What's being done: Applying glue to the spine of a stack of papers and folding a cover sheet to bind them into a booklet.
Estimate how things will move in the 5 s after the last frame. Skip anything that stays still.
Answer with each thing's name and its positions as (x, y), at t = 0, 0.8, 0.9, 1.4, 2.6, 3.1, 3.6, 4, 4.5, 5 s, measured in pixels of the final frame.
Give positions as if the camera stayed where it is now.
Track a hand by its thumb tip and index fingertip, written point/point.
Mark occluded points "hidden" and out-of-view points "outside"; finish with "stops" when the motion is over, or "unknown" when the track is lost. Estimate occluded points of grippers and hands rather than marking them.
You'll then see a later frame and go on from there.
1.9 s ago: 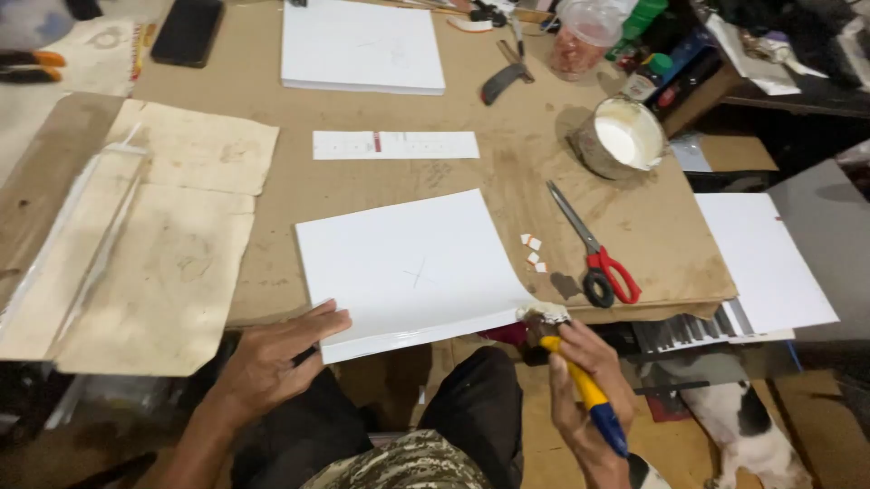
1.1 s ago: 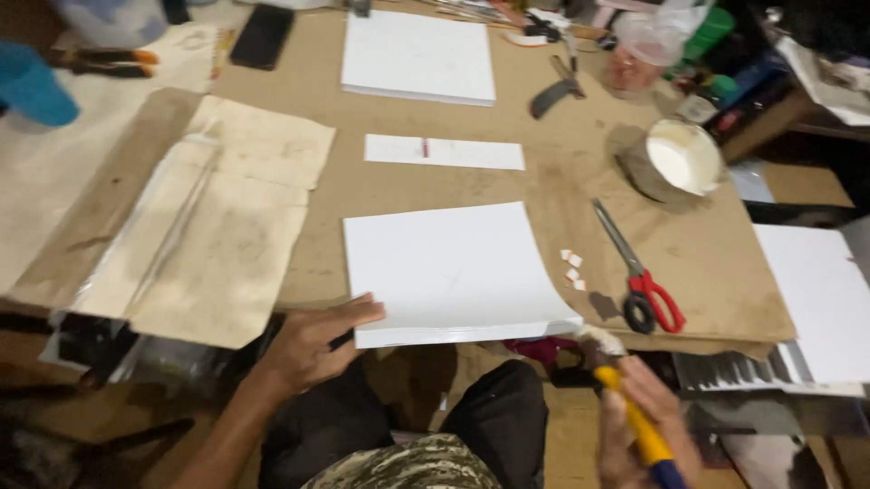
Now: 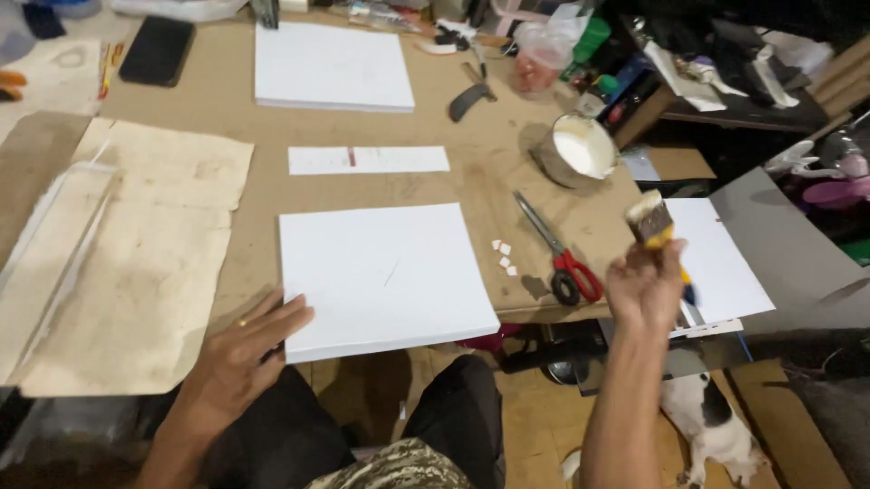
white paper stack marked with an X: (387, 278) (381, 261) (380, 260) (382, 265) (408, 289) (379, 275) (377, 268) (378, 270) (382, 278) (382, 278)
glue brush with yellow and blue handle: (661, 244) (574, 306) (567, 304) (629, 326) (456, 473) (630, 206) (612, 198) stops
small white tab with orange edge: (511, 270) (511, 270) (511, 270) (511, 270) (511, 270) (511, 270) (511, 270) (506, 283) (530, 285) (522, 306)
left hand: (285, 352)/(307, 312) (286, 333)/(291, 297) (286, 334)/(292, 298) (283, 343)/(293, 301) (392, 357)/(403, 346) (271, 356)/(287, 317) (269, 347)/(287, 304) (263, 352)/(292, 308) (357, 354)/(370, 304) (428, 378)/(441, 342)
right hand: (683, 240)/(665, 232) (583, 305)/(578, 295) (576, 302)/(570, 291) (645, 321)/(631, 311) outside (637, 209)/(634, 209) (529, 277)/(535, 257) (515, 285)/(520, 262) (529, 291)/(541, 272) (533, 307)/(519, 278)

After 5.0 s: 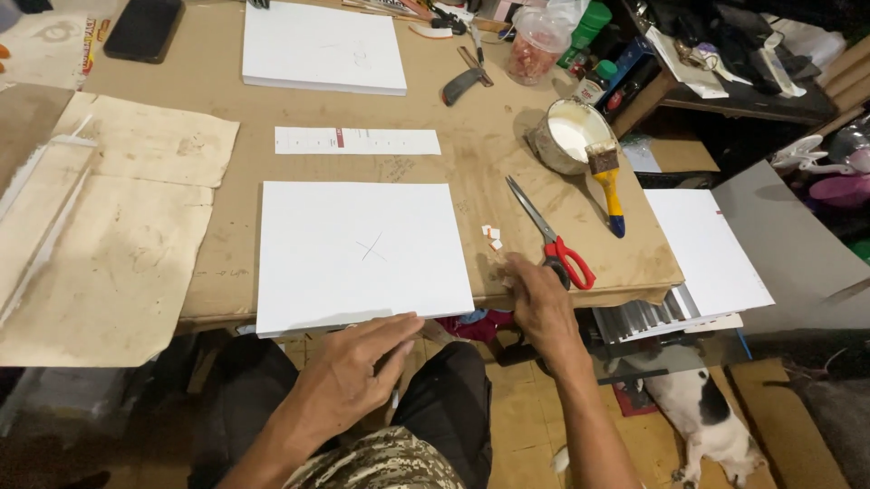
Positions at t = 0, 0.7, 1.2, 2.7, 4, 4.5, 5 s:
small white tab with orange edge: (504, 283) (488, 315) (477, 349) (465, 316) hidden hidden hidden
left hand: (406, 354)/(421, 318) (482, 340)/(471, 310) (474, 354)/(479, 356) (427, 380)/(429, 372) (426, 386)/(430, 379) (426, 385)/(432, 383) (422, 387)/(433, 374)
right hand: (520, 290)/(506, 260) (502, 315)/(516, 285) (481, 360)/(494, 334) (469, 321)/(491, 298) (465, 323)/(482, 297) (473, 317)/(487, 293) (489, 244)/(493, 229)

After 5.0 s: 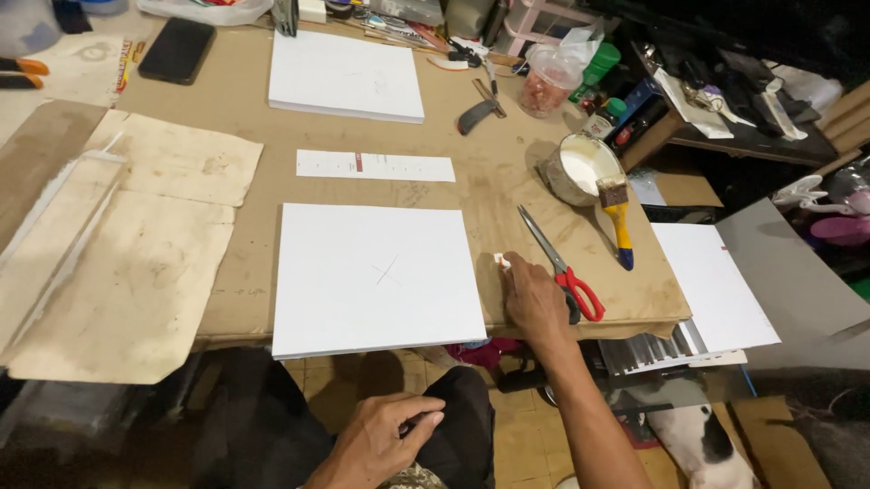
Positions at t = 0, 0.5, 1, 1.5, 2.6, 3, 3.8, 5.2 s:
small white tab with orange edge: (507, 265) (492, 287) (473, 316) (448, 355) (270, 365) (270, 365) hidden hidden
left hand: (438, 416)/(447, 402) (475, 347)/(482, 333) (472, 338)/(481, 338) (438, 363)/(450, 350) (268, 380)/(269, 362) (269, 377)/(273, 361) (272, 375)/(267, 362) (280, 375)/(271, 360)
right hand: (505, 273)/(508, 258) (521, 288)/(532, 266) (498, 339)/(503, 307) (467, 360)/(478, 333) (517, 275)/(522, 266) (519, 275)/(524, 268) stops

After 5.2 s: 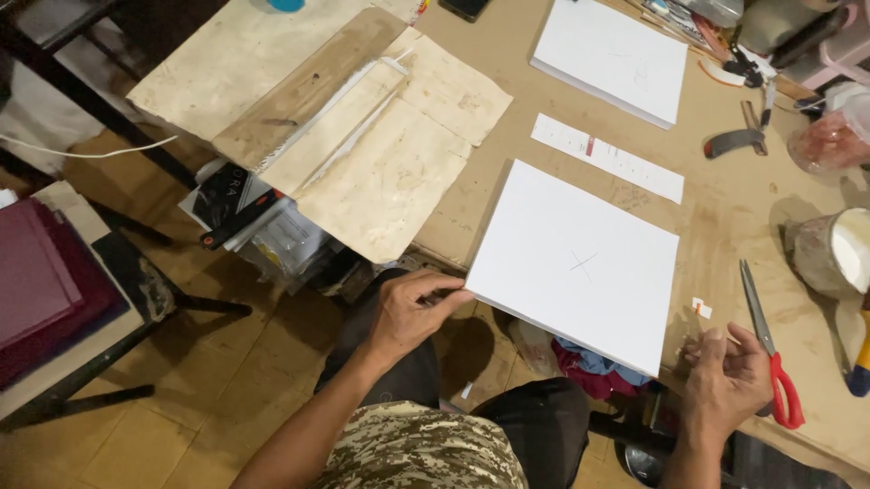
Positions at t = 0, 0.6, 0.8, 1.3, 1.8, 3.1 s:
printed paper strip with red mark: (606, 156) (606, 156) (623, 157) (623, 156) (705, 126) (301, 88)
left hand: (469, 300)/(465, 283) (571, 191)/(586, 178) (590, 148)/(597, 138) (590, 152)/(595, 143) (649, 118)/(647, 126) (289, 225)/(286, 172)
right hand: (721, 331)/(729, 326) (724, 321)/(716, 320) (722, 322)/(716, 319) (724, 324)/(721, 321) (751, 309)/(742, 305) (312, 122)/(328, 129)

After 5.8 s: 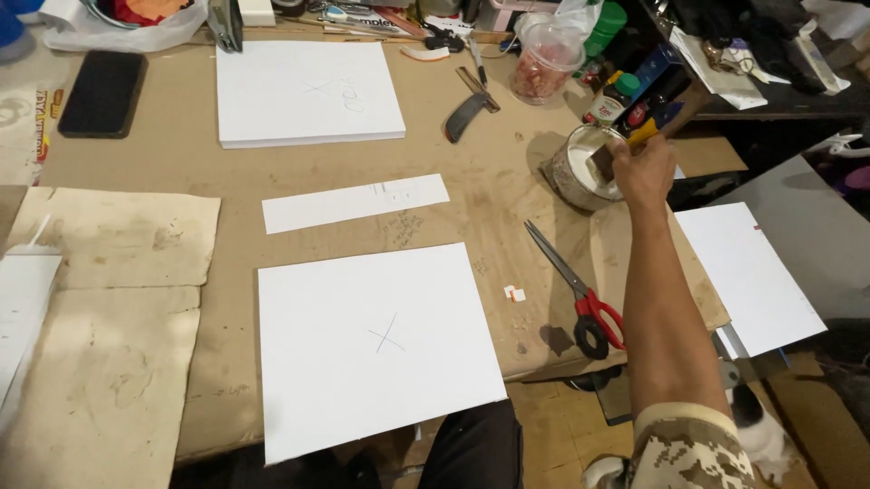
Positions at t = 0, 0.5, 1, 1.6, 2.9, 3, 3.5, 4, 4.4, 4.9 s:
glue brush with yellow and blue handle: (636, 139) (668, 158) (718, 179) outside outside outside outside outside outside outside
printed paper strip with red mark: (20, 319) (20, 319) outside outside outside outside (7, 375) (40, 372) (4, 367) (13, 362)
right hand: (621, 141)/(642, 142) (651, 153)/(672, 179) (686, 179)/(697, 179) outside (1, 261)/outside outside outside outside outside outside

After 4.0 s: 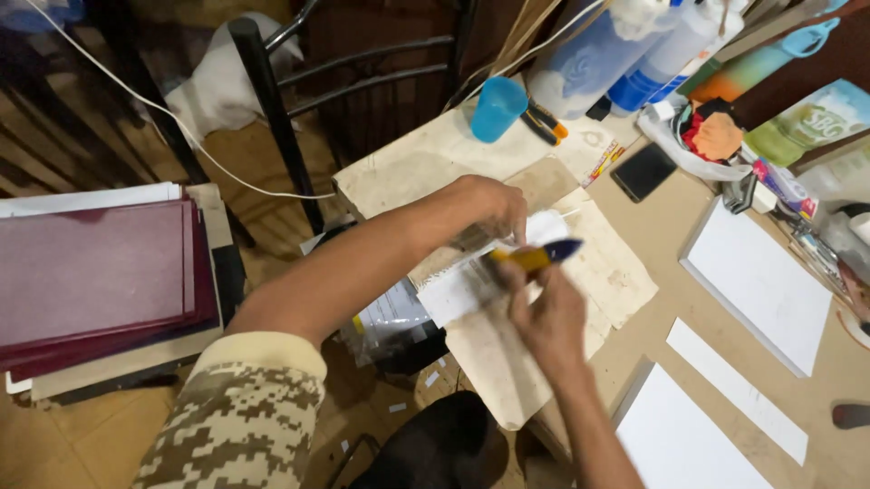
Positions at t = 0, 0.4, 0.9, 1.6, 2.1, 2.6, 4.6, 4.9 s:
glue brush with yellow and blue handle: (525, 258) (415, 325) (403, 363) (484, 272) (501, 267) (491, 254) outside outside
printed paper strip with red mark: (483, 272) (497, 263) (499, 264) (498, 257) (489, 257) (539, 245) (753, 219) (815, 462)
left hand: (498, 232)/(521, 244) (505, 217)/(525, 244) (525, 241)/(522, 235) (524, 237)/(521, 231) (520, 234)/(520, 228) (427, 316)/(448, 289) (866, 275)/(811, 257) outside
right hand: (494, 280)/(507, 272) (422, 335)/(432, 340) (421, 364)/(428, 378) (472, 288)/(467, 280) (474, 282)/(486, 281) (476, 266)/(486, 264) outside outside

